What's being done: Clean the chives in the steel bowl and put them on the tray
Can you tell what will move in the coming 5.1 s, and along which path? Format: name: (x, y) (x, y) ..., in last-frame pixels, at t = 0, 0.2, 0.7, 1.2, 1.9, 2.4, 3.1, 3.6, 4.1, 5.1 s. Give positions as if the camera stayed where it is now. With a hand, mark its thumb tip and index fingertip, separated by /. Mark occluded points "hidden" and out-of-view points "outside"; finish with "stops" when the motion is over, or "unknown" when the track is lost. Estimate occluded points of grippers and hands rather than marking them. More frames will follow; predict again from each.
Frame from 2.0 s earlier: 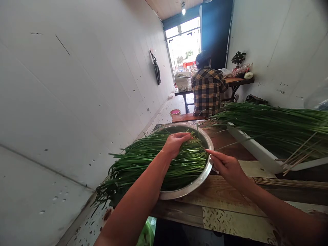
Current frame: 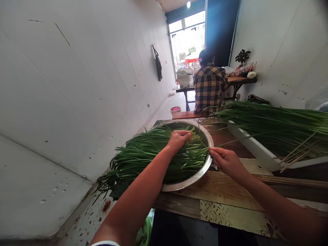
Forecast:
left hand: (194, 134)/(194, 133) (193, 132)/(193, 132) (193, 133)/(193, 133) (193, 134)/(193, 133) (198, 141)/(201, 141) (192, 136)/(194, 137) (192, 133)/(193, 131) stops

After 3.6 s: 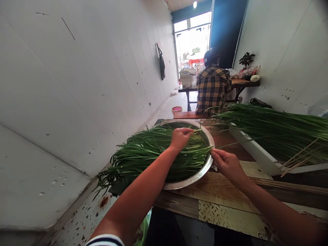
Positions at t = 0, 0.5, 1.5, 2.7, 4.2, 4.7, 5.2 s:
left hand: (193, 133)/(195, 132) (193, 133)/(194, 131) (193, 133)/(194, 131) (204, 146)/(206, 145) (192, 145)/(194, 146) (192, 141)/(194, 142) (196, 133)/(198, 131)
right hand: (211, 152)/(206, 156) (211, 152)/(206, 155) (211, 152)/(207, 156) (211, 151)/(206, 153) (213, 148)/(208, 148) unknown

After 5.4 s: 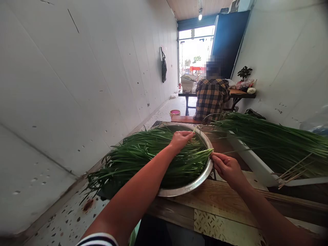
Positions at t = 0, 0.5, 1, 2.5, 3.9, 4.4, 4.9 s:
left hand: (195, 135)/(196, 134) (196, 139)/(198, 137) (195, 139)/(197, 136) (188, 147)/(190, 146) (193, 140)/(196, 139) stops

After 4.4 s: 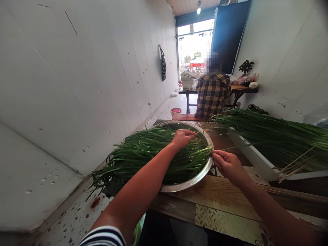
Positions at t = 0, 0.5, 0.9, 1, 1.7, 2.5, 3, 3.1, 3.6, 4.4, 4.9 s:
left hand: (195, 136)/(197, 135) (194, 136)/(196, 135) (194, 137)/(196, 134) (194, 137)/(196, 134) (195, 137)/(197, 134) (190, 140)/(193, 139) (187, 139)/(188, 139) (186, 139)/(189, 139) (195, 136)/(197, 135) stops

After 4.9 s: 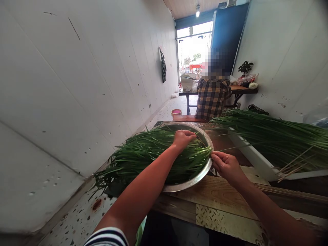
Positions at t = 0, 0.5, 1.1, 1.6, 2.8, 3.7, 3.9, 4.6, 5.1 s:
left hand: (196, 136)/(195, 135) (197, 136)/(197, 135) (203, 146)/(205, 147) (191, 143)/(192, 143) (196, 136)/(196, 135) (196, 137)/(198, 137) (201, 144)/(204, 143) (193, 140)/(193, 142) (197, 135)/(198, 134)

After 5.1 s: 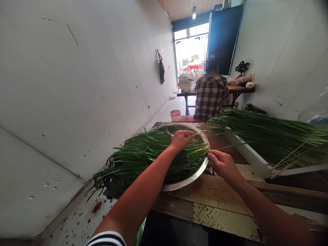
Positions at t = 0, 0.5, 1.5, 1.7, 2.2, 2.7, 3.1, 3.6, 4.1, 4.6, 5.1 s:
left hand: (194, 135)/(195, 134) (192, 136)/(194, 136) (195, 140)/(198, 140) (197, 141)/(197, 142) (183, 144)/(174, 153) (184, 136)/(187, 135) (184, 136)/(186, 137) (190, 136)/(191, 136) (191, 136)/(192, 135) (192, 137)/(193, 136) (188, 137)/(190, 135)

